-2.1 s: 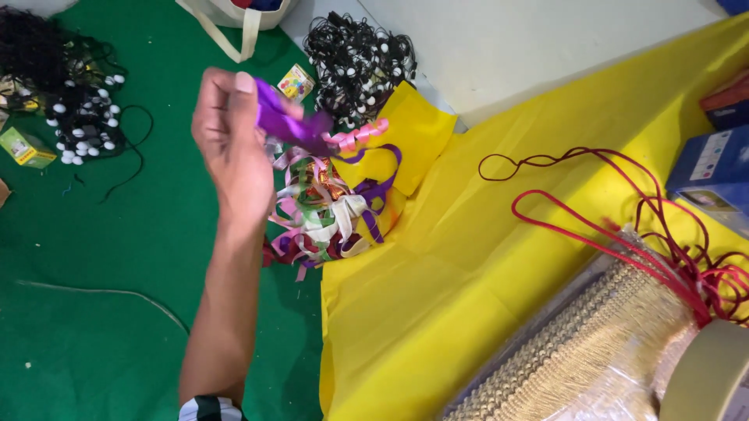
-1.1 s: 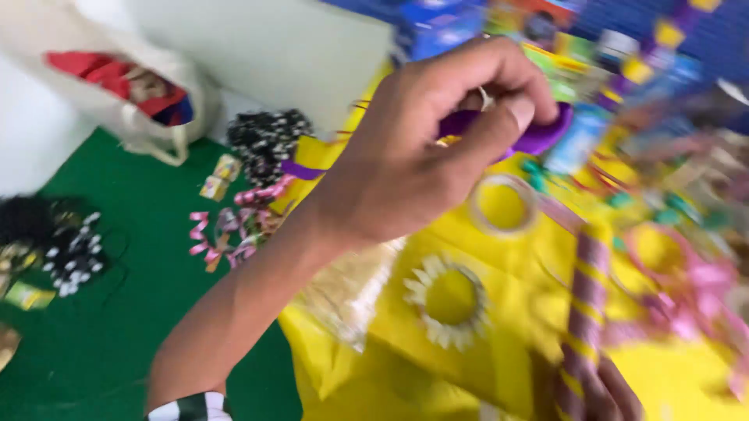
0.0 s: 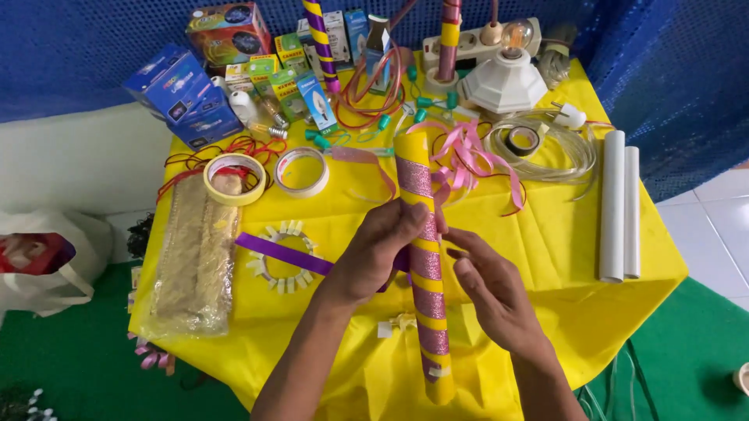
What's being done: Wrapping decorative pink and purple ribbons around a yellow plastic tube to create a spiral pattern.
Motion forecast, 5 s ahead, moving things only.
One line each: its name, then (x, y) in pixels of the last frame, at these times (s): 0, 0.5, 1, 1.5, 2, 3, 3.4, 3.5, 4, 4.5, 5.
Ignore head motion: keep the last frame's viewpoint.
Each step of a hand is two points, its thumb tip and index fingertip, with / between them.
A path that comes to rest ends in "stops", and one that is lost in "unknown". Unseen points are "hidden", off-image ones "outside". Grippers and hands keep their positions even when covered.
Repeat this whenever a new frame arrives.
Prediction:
purple satin ribbon: (318, 265) (423, 282) (510, 295) (544, 323) (551, 310) (461, 346) (496, 330) (492, 332) (480, 333) stops
yellow tube with pink glitter spiral: (426, 269) (389, 266) (361, 251) (430, 324) (385, 311) (373, 305) (364, 303) (369, 309) (384, 317) (380, 322) (376, 328)
left hand: (425, 208)/(437, 233) (383, 205)/(407, 227) (367, 224)/(391, 240) (447, 323)/(459, 328) (399, 302)/(413, 318) (388, 294)/(394, 300) (371, 277)/(383, 274) (374, 278)/(387, 281) (404, 279)/(411, 295) (409, 269)/(403, 306) (406, 253)/(404, 314)
right hand: (461, 265)/(436, 240) (433, 280)/(427, 286) (633, 302)/(639, 287) (644, 338)/(628, 338) (646, 354)/(607, 307) (419, 295)/(412, 279) (461, 275)/(457, 278) (468, 272)/(466, 277) (435, 271)/(442, 251) (422, 278)/(430, 268) (423, 283)/(423, 267)

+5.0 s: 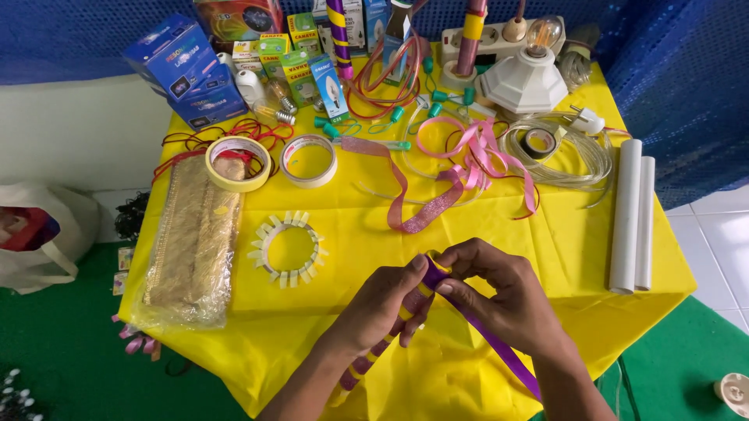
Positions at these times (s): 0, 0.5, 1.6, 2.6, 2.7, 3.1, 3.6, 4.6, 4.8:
purple satin ribbon: (497, 346) (504, 348) (500, 348) (490, 345) (490, 345) (496, 350) (490, 350) (485, 349) (482, 347)
yellow tube with pink glitter spiral: (389, 330) (391, 331) (392, 335) (409, 313) (409, 313) (416, 308) (384, 324) (384, 325) (372, 328)
left hand: (426, 253)/(419, 316) (417, 251)/(433, 298) (419, 252)/(426, 314) (430, 264)/(413, 310) (431, 264)/(409, 314) (434, 276)/(418, 319) (443, 286)/(414, 319) (443, 289)/(416, 318) (447, 294)/(419, 313)
right hand: (441, 285)/(441, 268) (444, 286)/(441, 262) (445, 285)/(441, 270) (445, 291)/(446, 275) (447, 294)/(447, 277) (448, 299)/(452, 287) (448, 298)/(452, 292) (446, 294)/(452, 295) (457, 290)/(457, 295)

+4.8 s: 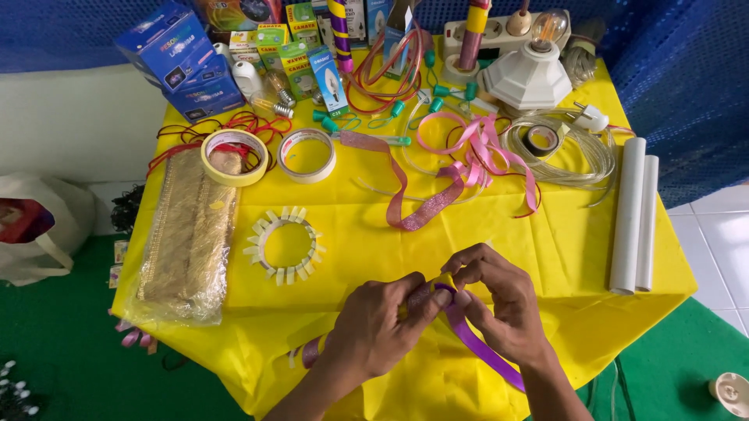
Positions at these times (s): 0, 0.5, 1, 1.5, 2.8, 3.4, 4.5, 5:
purple satin ribbon: (480, 349) (484, 348) (486, 351) (486, 354) (487, 351) (452, 354) (367, 348) (373, 349)
yellow tube with pink glitter spiral: (369, 327) (365, 328) (369, 329) (366, 327) (365, 324) (338, 348) (244, 363) (247, 363)
left hand: (445, 294)/(416, 313) (449, 303)/(417, 312) (451, 301)/(417, 317) (452, 304)/(421, 311) (451, 304)/(423, 309) (421, 317)/(398, 327) (314, 307)/(299, 317) (316, 300)/(301, 312)
right hand: (455, 290)/(456, 295) (453, 291)/(456, 301) (454, 298)/(457, 303) (454, 297)/(459, 302) (453, 297)/(462, 304) (334, 209)/(326, 210) (302, 210)/(305, 213) (301, 206)/(305, 211)

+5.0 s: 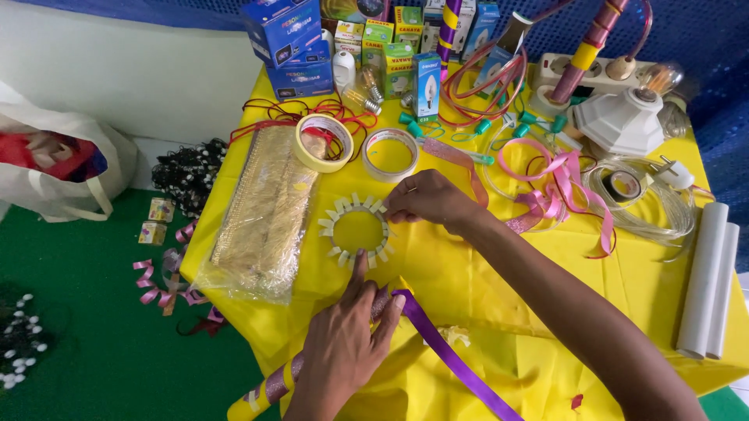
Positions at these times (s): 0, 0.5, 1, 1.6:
purple satin ribbon: (454, 363) (485, 377) (521, 390) (516, 388)
yellow tube with pink glitter spiral: (324, 351) (348, 350) (371, 351) (365, 347)
small piece of masking tape: (384, 213) (478, 338) (499, 327) (495, 325)
left hand: (403, 302)/(377, 310) (451, 318)/(417, 317) (493, 326)/(452, 322) (486, 323)/(448, 322)
right hand: (387, 205)/(389, 210) (482, 322)/(473, 313) (508, 310)/(501, 313) (498, 306)/(496, 308)

